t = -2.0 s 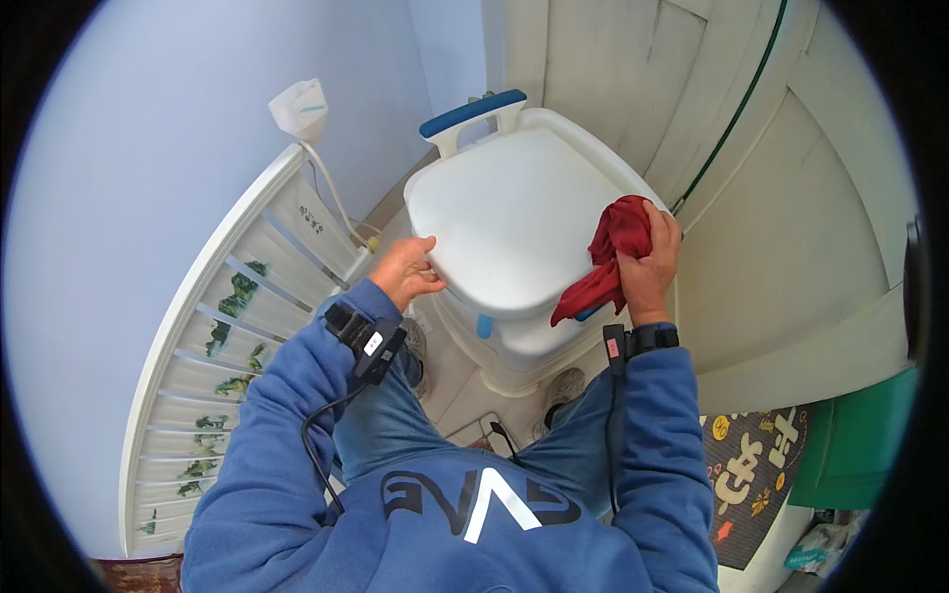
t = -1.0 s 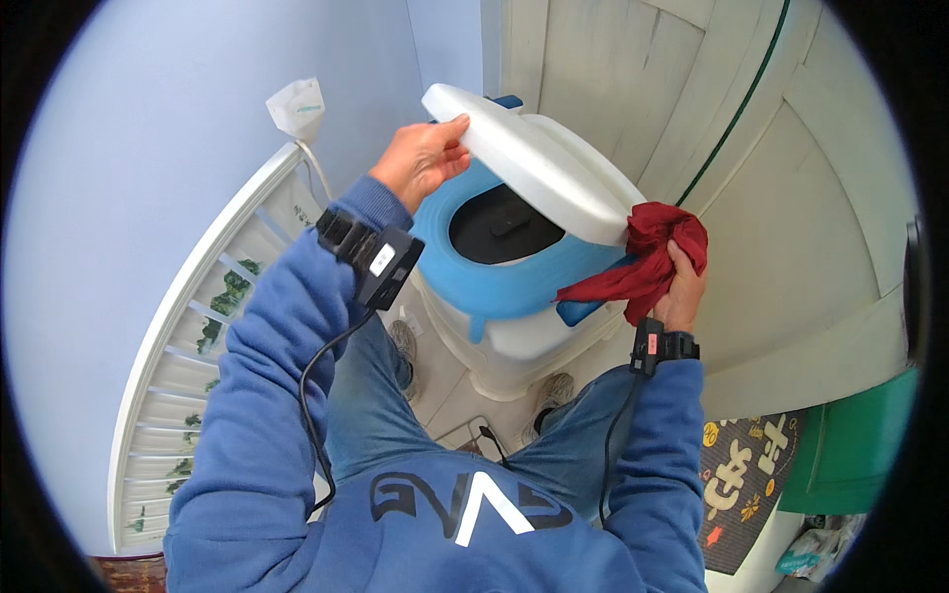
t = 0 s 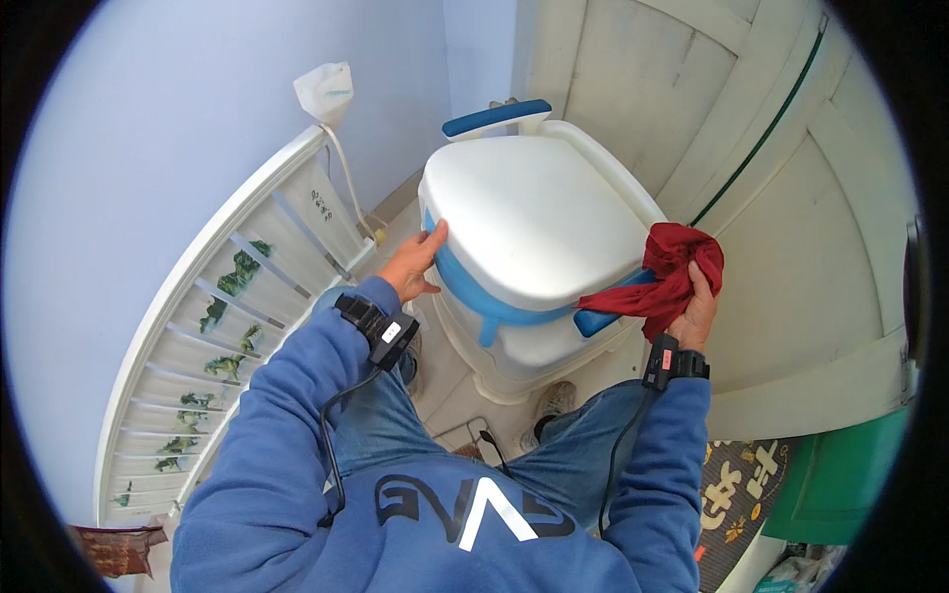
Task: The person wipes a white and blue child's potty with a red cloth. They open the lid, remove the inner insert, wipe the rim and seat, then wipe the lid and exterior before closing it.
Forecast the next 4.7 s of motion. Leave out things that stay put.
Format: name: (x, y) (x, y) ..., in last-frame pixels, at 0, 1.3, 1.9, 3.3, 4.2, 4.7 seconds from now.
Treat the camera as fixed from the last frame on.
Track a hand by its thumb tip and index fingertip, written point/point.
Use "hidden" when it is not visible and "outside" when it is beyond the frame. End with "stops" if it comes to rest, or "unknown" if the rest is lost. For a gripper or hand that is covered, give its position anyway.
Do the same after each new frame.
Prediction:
white potty lid: (534, 216) (551, 178) (529, 232) (582, 137) (533, 230) (532, 209)
blue padded seat ring: (482, 299) (513, 213) (488, 331) (544, 142) (488, 332) (496, 298)
white and grey hinged seat: hidden (511, 271) hidden (546, 159) (527, 225) (517, 257)
left hand: (444, 218)/(438, 234) (484, 122)/(468, 114) (465, 236)/(463, 241) (526, 107)/(516, 113) (441, 258)/(445, 259) (439, 209)/(445, 211)

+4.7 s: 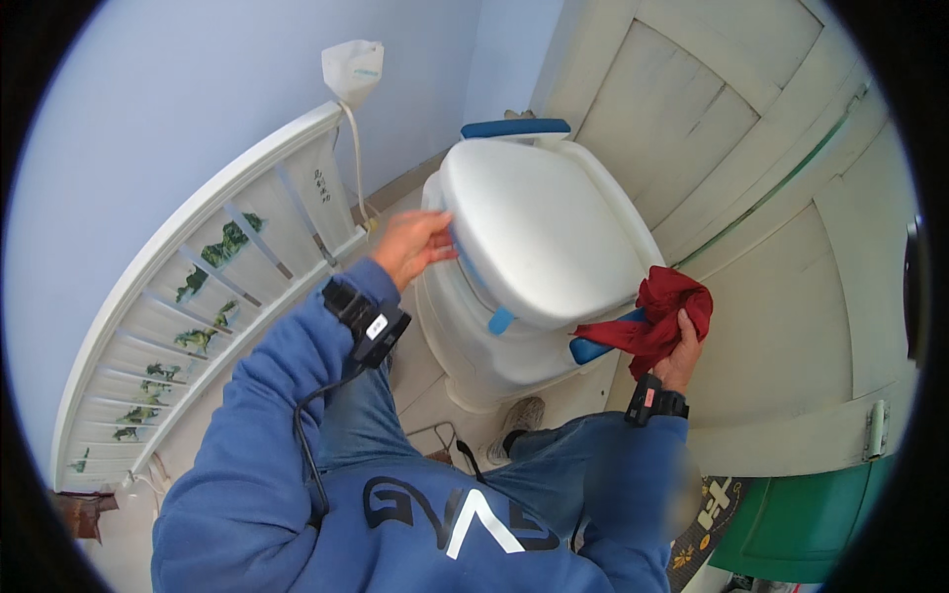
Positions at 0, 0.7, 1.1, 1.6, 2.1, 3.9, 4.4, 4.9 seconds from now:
red cloth: (661, 314) (666, 258) (708, 238) (702, 242) (656, 257) (703, 240) stops
white potty lid: (541, 230) (598, 149) (655, 130) (646, 128) (584, 155) (659, 133) (663, 156) (659, 140)
blue padded seat ring: (497, 314) (576, 158) (631, 168) (621, 175) (566, 175) (653, 132) (665, 151) (654, 131)
white and grey hinged seat: (472, 279) (472, 279) (472, 279) (526, 267) (552, 186) (629, 171) stops
black bucket cover: (527, 251) (527, 251) (527, 251) (527, 251) (527, 251) (533, 248) (491, 190) (513, 231)
left hand: (449, 214)/(453, 215) (525, 144)/(521, 144) (439, 251)/(438, 250) (451, 236)/(455, 238) (535, 126)/(543, 131) (518, 251)/(513, 241) (460, 188)/(452, 183) (489, 232)/(482, 217)
right hand: (679, 310)/(688, 296) (655, 250)/(689, 209) (704, 216)/(738, 184) (698, 220)/(726, 186) (631, 264)/(668, 210) (693, 220)/(727, 186) stops

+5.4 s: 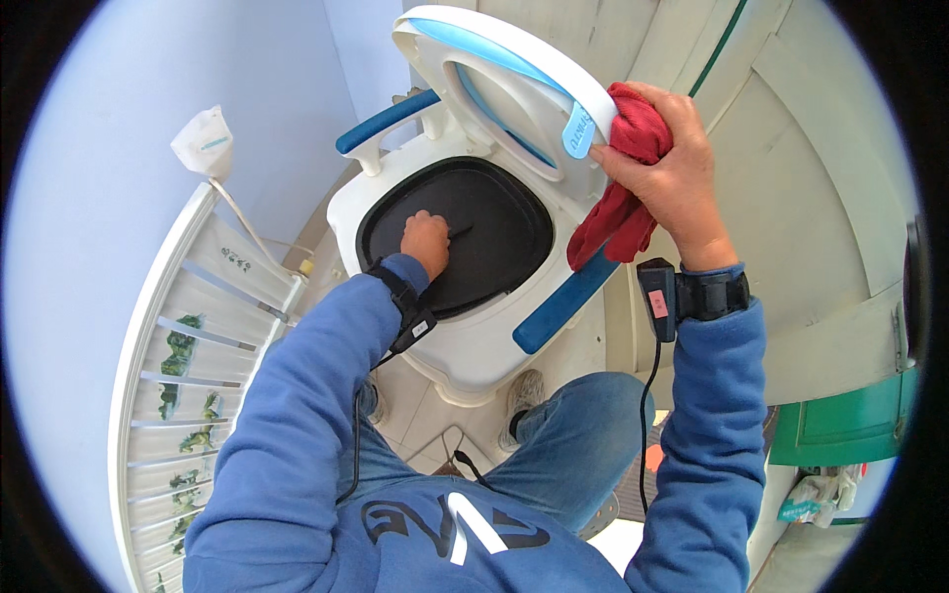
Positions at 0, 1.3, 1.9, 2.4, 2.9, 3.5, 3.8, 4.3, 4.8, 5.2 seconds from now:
red cloth: (630, 160) (618, 174) (506, 276) (612, 280) (567, 229) (491, 236) (498, 202) (656, 80) (686, 77) (686, 80)
white potty lid: (522, 59) (539, 88) (437, 199) (444, 226) (438, 234) (397, 206) (402, 156) (532, 90) (562, 78) (560, 77)
blue padded seat ring: (507, 59) (525, 96) (392, 265) (398, 309) (400, 317) (388, 277) (406, 195) (548, 27) (594, 28) (598, 19)
white and grey hinged seat: (504, 111) (503, 130) hidden hidden hidden hidden hidden (527, 109) (559, 93) (560, 89)
black bucket cover: (457, 233) (460, 237) (381, 312) (381, 312) (381, 312) (381, 312) (381, 312) (381, 312) (461, 234) (458, 234)
left hand: (442, 241)/(438, 235) (446, 245)/(436, 235) (349, 206)/(386, 210) (374, 275)/(392, 276) (380, 287)/(393, 291) (366, 228)/(392, 237) (377, 148)/(404, 157) (434, 243)/(433, 235) (446, 247)/(436, 232) (438, 244)/(436, 239)
right hand: (602, 150)/(625, 92) (586, 158)/(612, 99) (494, 292)/(495, 227) (637, 260)/(631, 225) (600, 203)/(590, 166) (484, 250)/(495, 161) (507, 261)/(486, 155) (627, 105)/(657, 43) (658, 84)/(674, 52) (658, 85)/(674, 57)

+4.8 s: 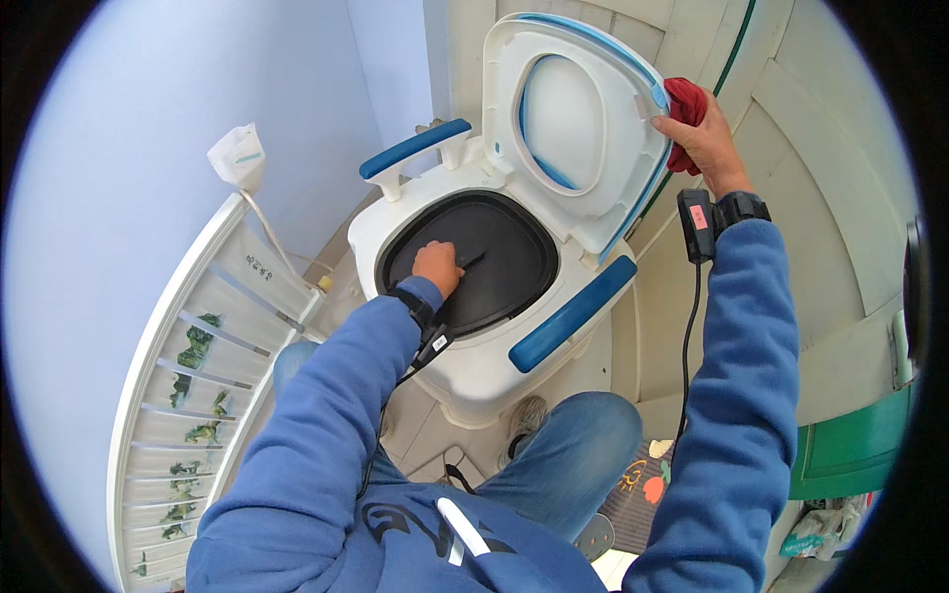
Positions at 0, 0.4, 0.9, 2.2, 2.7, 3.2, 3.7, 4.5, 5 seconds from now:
white potty lid: (566, 116) (565, 115) (554, 121) hidden (522, 56) (547, 118) (554, 118) stops
blue padded seat ring: (596, 67) (600, 58) (583, 54) hidden (527, 34) (569, 46) (584, 46) (588, 87) (594, 91)
white and grey hinged seat: (564, 130) (565, 127) (554, 131) hidden (500, 61) (549, 126) (555, 128) (562, 134) (561, 135)
black bucket cover: (469, 261) (467, 261) (403, 191) hidden (851, 476) stops
left hand: (458, 273)/(449, 259) (450, 270)/(449, 265) (391, 204)/(389, 192) unknown
right hand: (655, 120)/(673, 86) (656, 120)/(673, 91) (641, 123)/(662, 91) (642, 143)/(664, 109) (644, 132)/(665, 103) (646, 134)/(666, 98) (649, 127)/(671, 98) (654, 122)/(679, 95) (654, 118)/(676, 93)

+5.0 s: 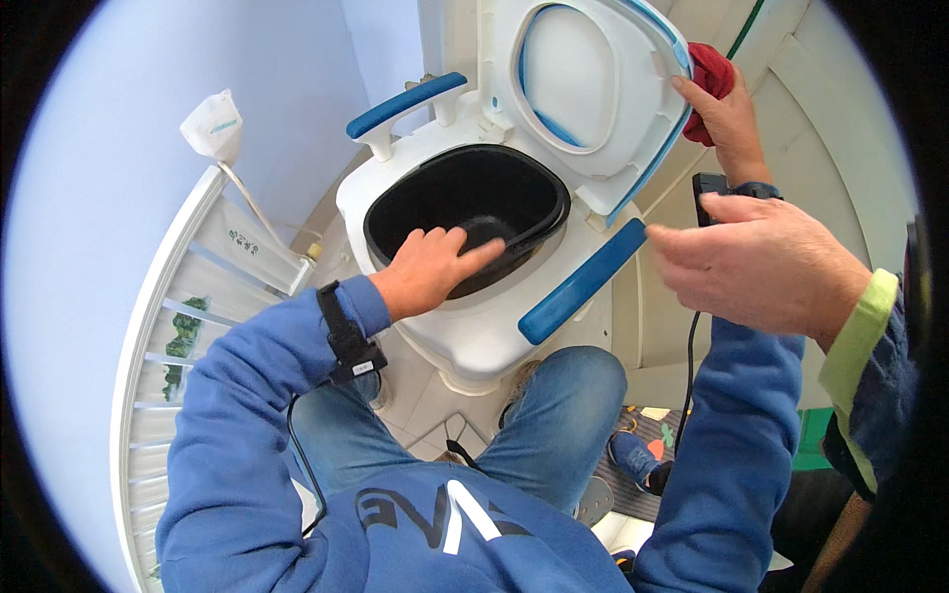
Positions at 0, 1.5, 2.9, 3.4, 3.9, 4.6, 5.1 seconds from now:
red cloth: (709, 80) (698, 85) (519, 287) (638, 322) (625, 319) (614, 330) (606, 333)
white potty lid: (569, 74) (573, 98) (436, 207) (459, 122) (447, 169) (453, 219) (459, 220)
blue padded seat ring: (608, 44) (549, 134) (405, 307) (419, 157) (398, 210) (416, 318) (440, 336)
white and grey hinged seat: (571, 89) (579, 132) hidden (467, 189) (426, 222) hidden hidden
black inner bucket: (467, 215) (368, 2) hidden hidden hidden hidden hidden
right hand: (674, 78)/(696, 54) (655, 54)/(677, 31) (534, 293)/(543, 242) (691, 340)/(679, 279) (676, 336)/(665, 279) (661, 337)/(653, 286) (649, 342)/(645, 288)

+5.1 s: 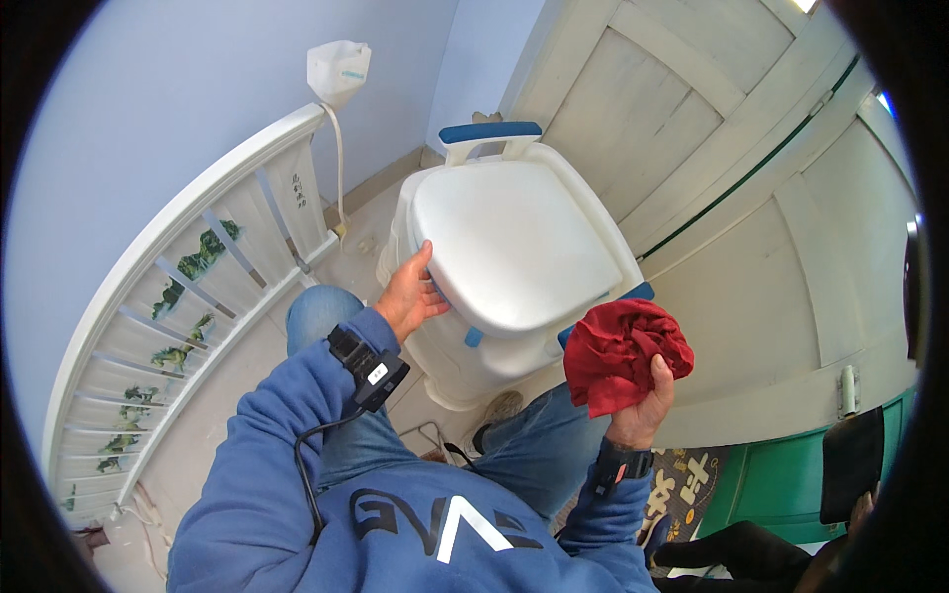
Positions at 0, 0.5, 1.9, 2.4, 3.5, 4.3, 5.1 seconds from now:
red cloth: (623, 353) (592, 291) (500, 280) (558, 211) (522, 264) (495, 386) hidden
white potty lid: (512, 245) (501, 240) (496, 226) (496, 226) (496, 226) (557, 205) (643, 143)
left hand: (430, 239)/(441, 271) (431, 240)/(445, 264) (437, 242)/(433, 214) (437, 249)/(435, 221) (418, 238)/(411, 229) (486, 127)/(491, 123) (723, 232)/(715, 206)
right hand: (656, 361)/(655, 326) (621, 292)/(628, 259) (475, 329)/(475, 275) (526, 211)/(538, 194) (487, 290)/(496, 259) (496, 416)/(490, 360) (452, 343)/(440, 314)

